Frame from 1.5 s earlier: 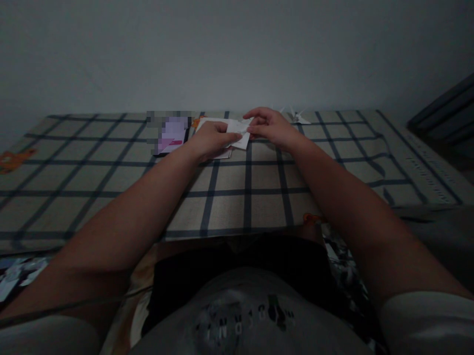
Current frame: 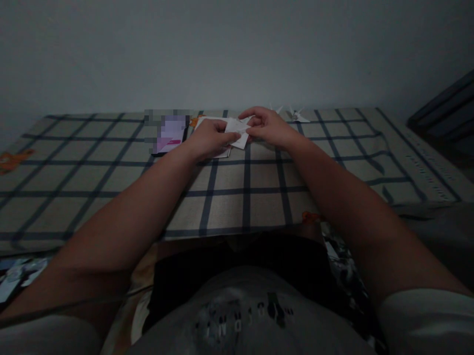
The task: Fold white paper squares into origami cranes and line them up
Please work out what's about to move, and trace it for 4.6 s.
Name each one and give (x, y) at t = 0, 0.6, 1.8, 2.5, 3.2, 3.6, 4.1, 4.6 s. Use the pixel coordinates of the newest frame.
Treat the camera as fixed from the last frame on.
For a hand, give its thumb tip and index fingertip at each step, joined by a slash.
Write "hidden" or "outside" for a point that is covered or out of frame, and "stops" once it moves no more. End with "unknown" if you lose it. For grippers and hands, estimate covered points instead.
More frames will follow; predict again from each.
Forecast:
partly folded white origami paper: (238, 132) (238, 132) (240, 118) (240, 114) (240, 116) (240, 128) stops
left hand: (239, 138)/(237, 138) (239, 137)/(234, 140) (241, 131)/(233, 136) (237, 124)/(231, 130) (239, 126)/(235, 125) (235, 113)/(235, 122) (232, 121)/(233, 122) (234, 125)/(235, 125)
right hand: (245, 133)/(239, 120) (244, 132)/(241, 121) (239, 129)/(242, 130) (238, 127)/(244, 130) (241, 125)/(249, 126) (246, 128)/(239, 124) (242, 138)/(233, 125) (241, 132)/(237, 129)

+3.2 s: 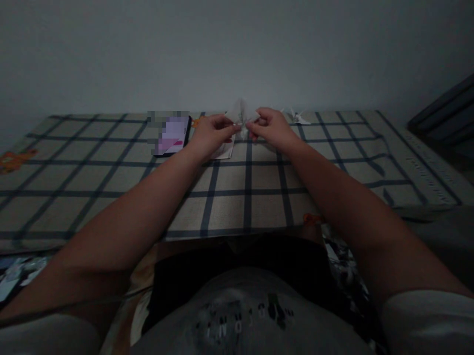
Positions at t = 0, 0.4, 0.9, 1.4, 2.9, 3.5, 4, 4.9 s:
partly folded white origami paper: (241, 117) (241, 130) (236, 129) (238, 131) (242, 131) (248, 123) (248, 128) (242, 115)
left hand: (240, 128)/(236, 127) (236, 115)/(237, 124) (233, 122)/(234, 123) (235, 126)/(236, 127) (236, 118)/(238, 120) (239, 122)/(240, 124) (241, 118)/(242, 126) (235, 112)/(240, 120)
right hand: (243, 126)/(250, 127) (247, 130)/(240, 126) (243, 140)/(234, 126) (242, 134)/(238, 130) (244, 132)/(237, 128) (241, 120)/(247, 119) (243, 118)/(248, 117) (248, 107)/(241, 111)

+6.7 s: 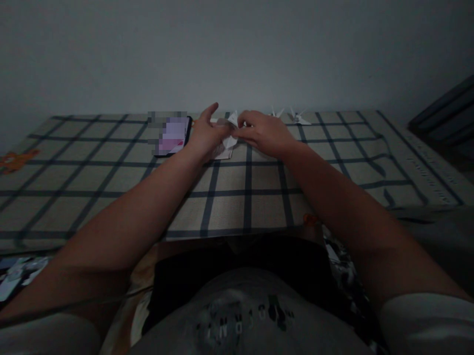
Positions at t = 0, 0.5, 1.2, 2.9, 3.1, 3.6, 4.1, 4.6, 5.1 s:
partly folded white origami paper: (231, 131) (234, 132) (232, 136) (239, 128) (240, 130) (239, 129) (240, 128) stops
left hand: (235, 125)/(218, 104) (235, 128)/(226, 111) (239, 132)/(234, 115) (241, 137)/(237, 109) (241, 138)/(236, 110) (243, 139)/(219, 99) (243, 132)/(243, 125) (243, 135)/(242, 139) (247, 135)/(242, 140)
right hand: (241, 134)/(236, 132) (239, 139)/(234, 111) (239, 141)/(232, 126) (239, 130)/(238, 120) (239, 132)/(237, 120) (239, 135)/(241, 109) (239, 129)/(239, 109) (239, 123)/(240, 104) (238, 121)/(240, 107)

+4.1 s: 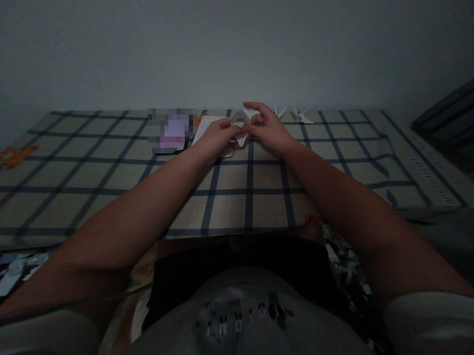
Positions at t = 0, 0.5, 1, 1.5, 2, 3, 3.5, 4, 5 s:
partly folded white origami paper: (241, 125) (243, 121) (243, 122) (245, 118) (244, 118) (243, 119) (247, 118) (236, 136) (236, 135)
left hand: (245, 130)/(244, 123) (245, 133)/(244, 137) (248, 133)/(243, 138) (249, 136)/(242, 137) (249, 138)/(244, 138) (253, 137)/(244, 142) (250, 133)/(243, 130) (247, 123)/(238, 131) (243, 114)/(236, 118)
right hand: (241, 127)/(241, 107) (241, 121)/(242, 102) (240, 119)/(242, 104) (239, 119)/(242, 105) (239, 121)/(241, 109) (238, 119)/(241, 106) (244, 115)/(247, 105) (235, 137)/(241, 127) (237, 128)/(244, 133)

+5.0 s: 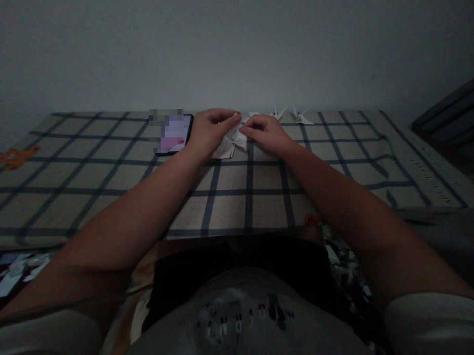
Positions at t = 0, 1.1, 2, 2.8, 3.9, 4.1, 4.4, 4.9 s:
partly folded white origami paper: (236, 136) (236, 137) (238, 123) (237, 128) (241, 126) (236, 126) stops
left hand: (243, 116)/(236, 119) (244, 118)/(235, 123) (221, 95)/(236, 109) (230, 107)/(239, 117) (243, 121)/(242, 124) (240, 126)/(239, 123) (240, 125)/(238, 124) (241, 120)/(238, 125)
right hand: (237, 129)/(244, 134) (237, 130)/(240, 135) (243, 118)/(245, 123) (239, 121)/(244, 133) (240, 123)/(243, 126) (239, 121)/(240, 120) (240, 121)/(239, 122) (240, 121)/(236, 121)

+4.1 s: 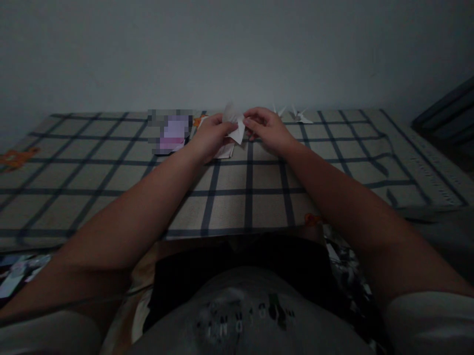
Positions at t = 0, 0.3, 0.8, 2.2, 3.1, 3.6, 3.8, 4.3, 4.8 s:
partly folded white origami paper: (235, 125) (234, 125) (233, 125) (239, 129) (237, 128) (235, 125) (235, 126) (237, 129) (243, 119)
left hand: (239, 126)/(238, 123) (239, 125)/(238, 123) (240, 119)/(238, 124) (237, 131)/(240, 131) (242, 129)/(239, 128) (241, 129)/(238, 124) (240, 130)/(238, 124) (243, 129)/(239, 129) (240, 115)/(242, 117)
right hand: (239, 121)/(239, 120) (239, 120)/(238, 121) (239, 121)/(235, 120) (237, 126)/(247, 126) (240, 126)/(243, 126) (235, 126)/(242, 120) (235, 125)/(243, 118) (235, 126)/(243, 122) (244, 117)/(253, 118)

